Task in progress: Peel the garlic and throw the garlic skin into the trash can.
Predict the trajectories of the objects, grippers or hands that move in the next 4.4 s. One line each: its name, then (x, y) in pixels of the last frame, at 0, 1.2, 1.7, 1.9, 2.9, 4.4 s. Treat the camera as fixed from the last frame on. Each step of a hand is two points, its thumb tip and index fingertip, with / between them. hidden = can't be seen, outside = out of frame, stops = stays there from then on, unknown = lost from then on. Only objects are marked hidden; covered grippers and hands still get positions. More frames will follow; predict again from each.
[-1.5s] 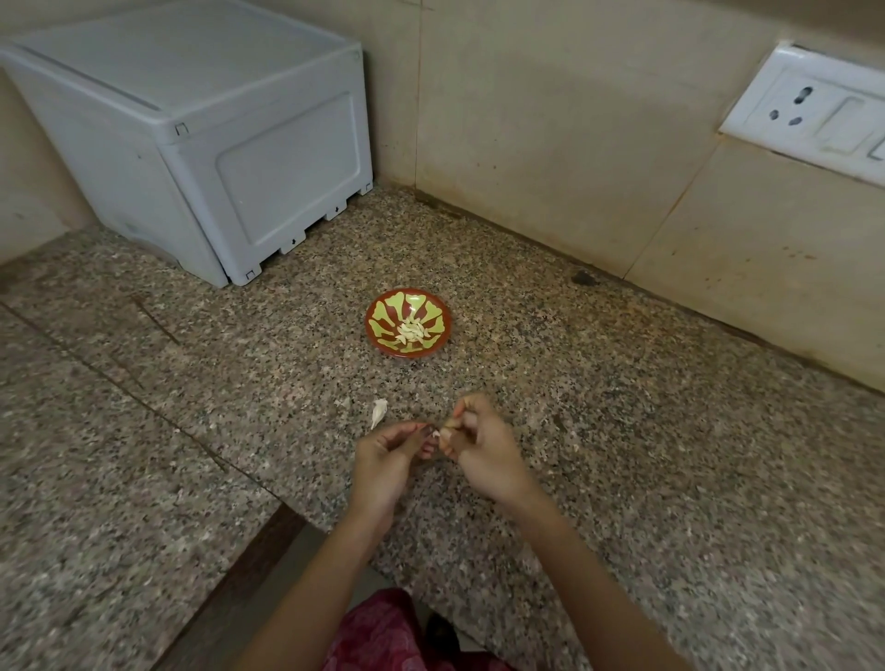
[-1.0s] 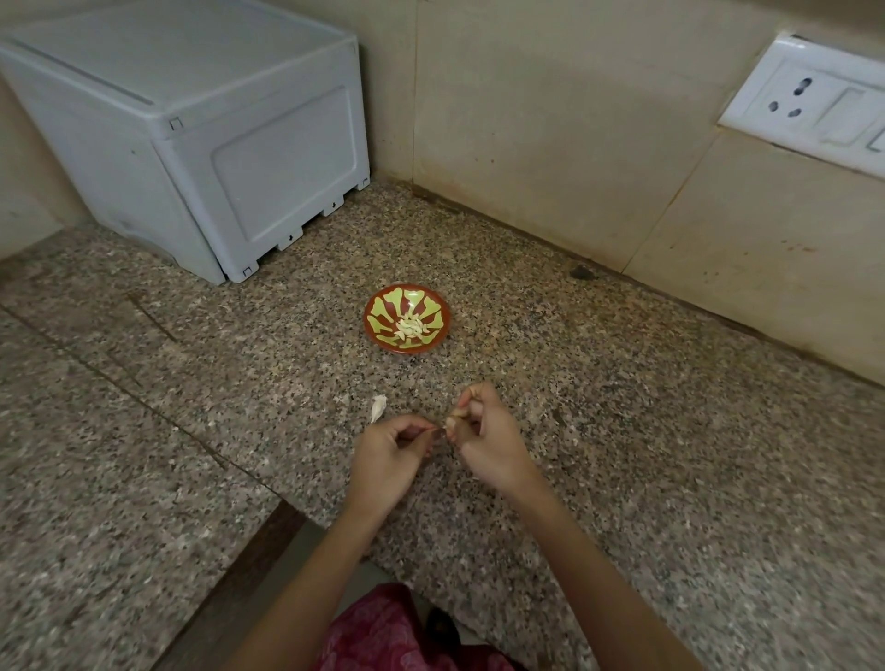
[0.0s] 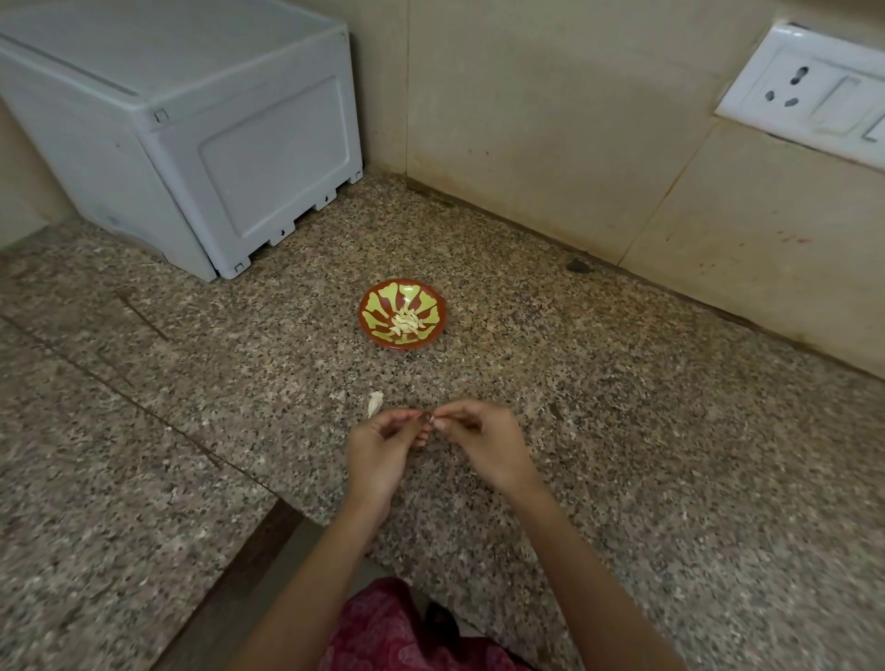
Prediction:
small garlic clove: (431, 419) (428, 416) (443, 416) (443, 417) (433, 406) (456, 381)
left hand: (421, 420)/(424, 414) (411, 414)/(420, 410) (432, 428)/(440, 411) (426, 419)/(434, 409) (421, 415)/(427, 402) (378, 459)/(384, 442)
right hand: (439, 422)/(433, 415) (439, 415)/(432, 421) (455, 415)/(448, 428) (457, 410)/(449, 423) (451, 414)/(443, 422) (468, 459)/(429, 440)

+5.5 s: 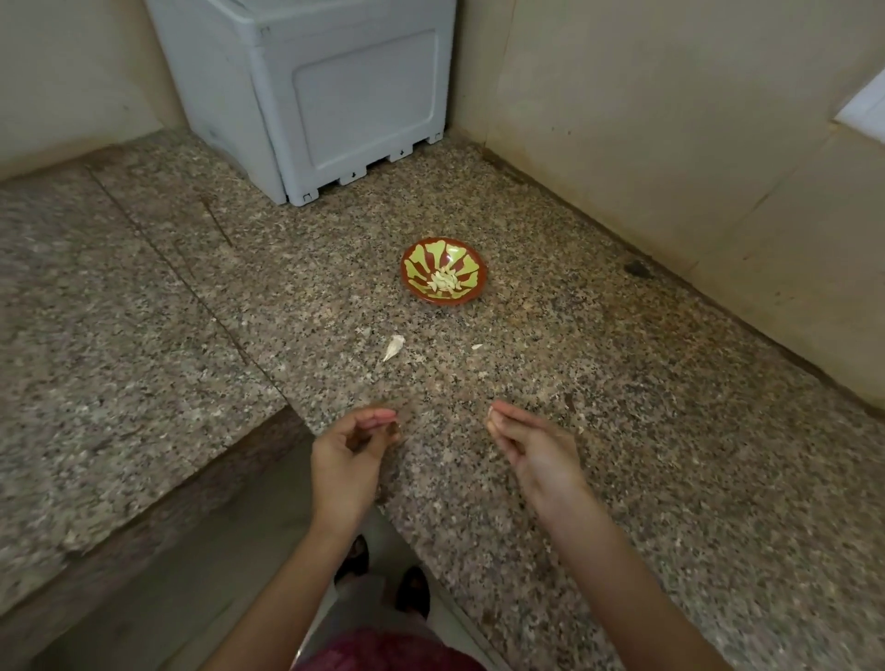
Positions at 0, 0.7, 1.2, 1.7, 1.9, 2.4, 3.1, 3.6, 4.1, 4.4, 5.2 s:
partial white garlic bulb: (394, 346) (394, 346) (394, 346) (394, 346) (394, 346) (394, 346) (394, 346) (394, 346) (394, 346) (399, 345) (412, 355)
small garlic clove: (477, 346) (477, 346) (477, 346) (477, 346) (477, 346) (477, 346) (477, 346) (477, 346) (476, 348) (470, 313) hidden
bits of papery garlic skin: (492, 410) outside outside outside hidden hidden hidden hidden hidden hidden hidden
left hand: (387, 429)/(392, 415) outside outside outside outside outside outside (274, 469)/(288, 464) (372, 359)/(380, 341) (400, 342)/(402, 316) (399, 331)/(402, 323)
right hand: (491, 429)/(492, 409) outside outside outside outside outside outside (364, 442)/(345, 433) (481, 353)/(471, 345) (477, 317)/(469, 312) (404, 341)/(410, 331)

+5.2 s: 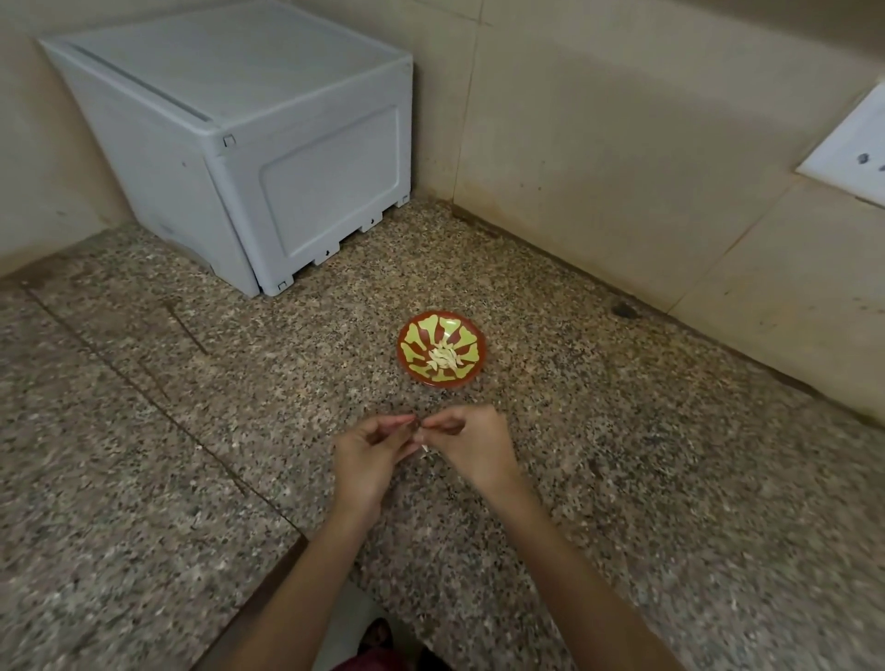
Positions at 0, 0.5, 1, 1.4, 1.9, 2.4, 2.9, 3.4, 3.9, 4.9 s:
small garlic clove: hidden hidden hidden hidden (435, 446) (454, 449) (478, 471) (466, 478) (479, 468) (479, 474)
left hand: (410, 428)/(412, 419) (419, 437)/(425, 429) (418, 435)/(427, 430) (416, 438)/(426, 427) (416, 442)/(426, 430) (407, 441)/(421, 426) (441, 491)/(453, 474) (457, 491)/(466, 466) (457, 467)/(469, 459) (466, 477)/(474, 473)
right hand: (417, 438)/(421, 424) (427, 448)/(427, 439) (426, 453)/(425, 446) (428, 457)/(429, 446) (444, 453)/(438, 444) (461, 456)/(452, 446) (497, 482)/(478, 481) (476, 475)/(466, 470) (486, 470)/(482, 467) (486, 469)/(474, 484)

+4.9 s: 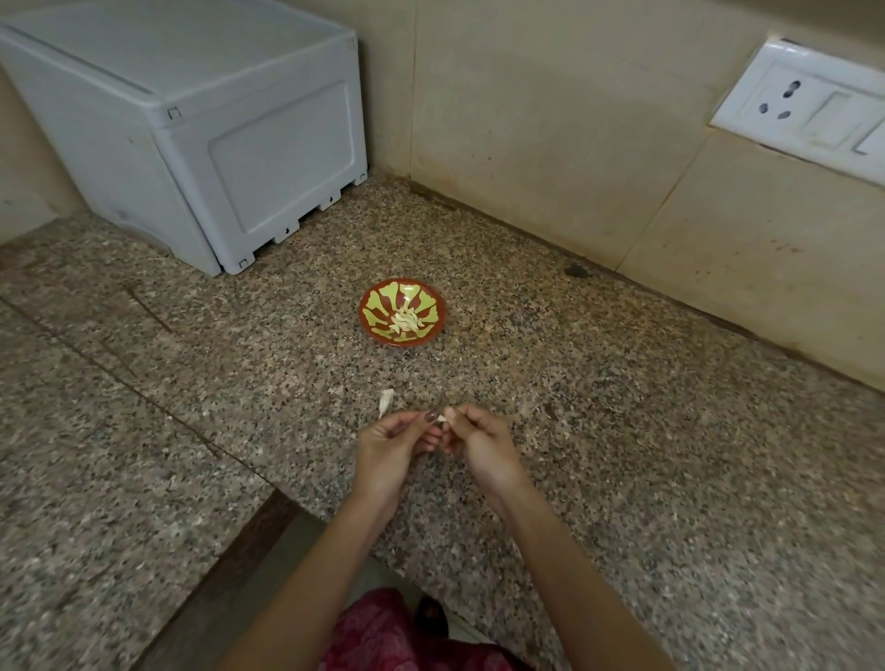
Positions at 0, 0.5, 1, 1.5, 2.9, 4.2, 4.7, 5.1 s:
small garlic clove: (441, 419) (445, 420) (445, 419) (453, 414) (451, 412) (430, 402) (438, 405) (440, 400)
left hand: (428, 422)/(435, 418) (429, 427)/(436, 422) (437, 424)/(445, 410) (439, 422)/(441, 411) (438, 419)/(447, 409) (421, 411)/(424, 397) (422, 409)/(426, 403) (421, 408)/(429, 408)
right hand: (447, 414)/(437, 430) (458, 411)/(451, 427) (457, 415)/(450, 433) (457, 409)/(449, 426) (461, 399)/(451, 415) (459, 414)/(452, 414) (455, 418)/(438, 400) (452, 403)/(447, 395)

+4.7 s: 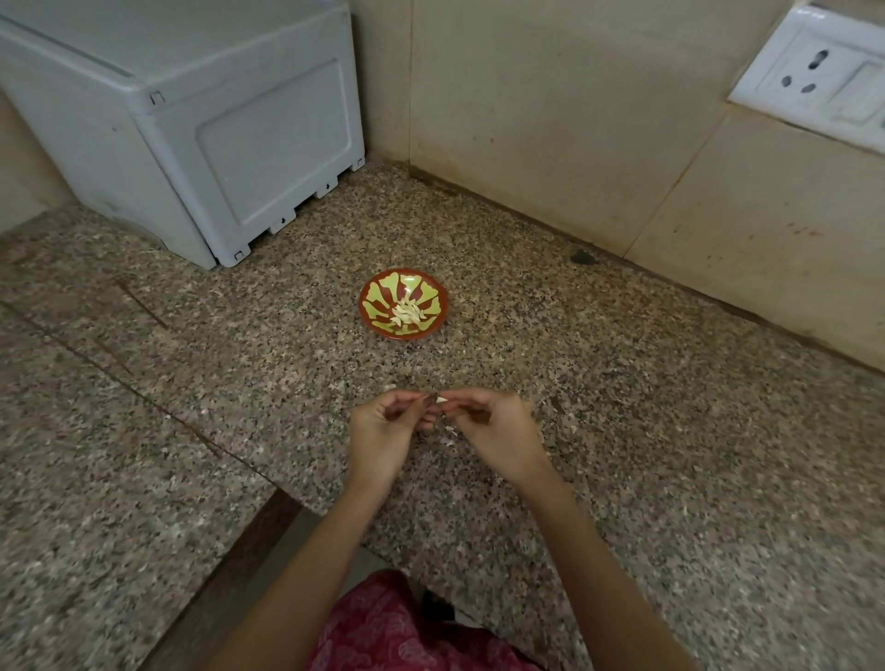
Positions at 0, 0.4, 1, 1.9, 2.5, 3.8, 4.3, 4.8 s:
small garlic clove: (441, 400) (444, 395) (456, 372) stops
bits of papery garlic skin: hidden (448, 439) (448, 439) (454, 438) outside outside hidden hidden
left hand: (425, 405)/(429, 398) (424, 404)/(432, 403) (386, 435)/(401, 415) (372, 465)/(381, 448) outside outside outside outside
right hand: (459, 413)/(441, 395) (456, 398)/(450, 390) (456, 413)/(421, 394) (460, 437)/(454, 424) outside outside outside outside

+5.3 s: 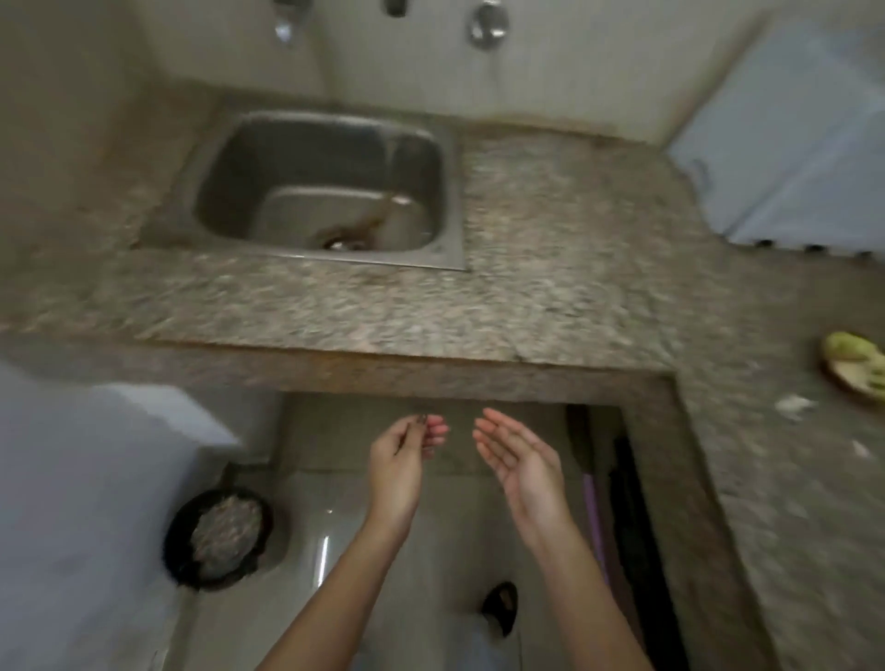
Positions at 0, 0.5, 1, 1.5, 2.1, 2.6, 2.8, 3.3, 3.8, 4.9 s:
small garlic clove: (860, 448) (868, 450) (877, 451) (873, 369) hidden hidden hidden hidden hidden hidden
left hand: (422, 423)/(442, 426) (765, 408)/(781, 410) (791, 408)/(818, 392) (799, 401)/(821, 397) (802, 394)/(818, 389) (799, 397)/(813, 397) (797, 398)/(810, 396) (792, 401)/(806, 400) (788, 385)/(807, 379) (833, 457)/(859, 453)
right hand: (497, 431)/(486, 415) (875, 454)/(884, 443) (882, 459)/(870, 451) outside/(878, 372) (810, 406)/(816, 402) (807, 410)/(809, 404) (812, 412)/(813, 406) (817, 422)/(812, 410) (851, 447)/(848, 438) (861, 468)/(863, 460)

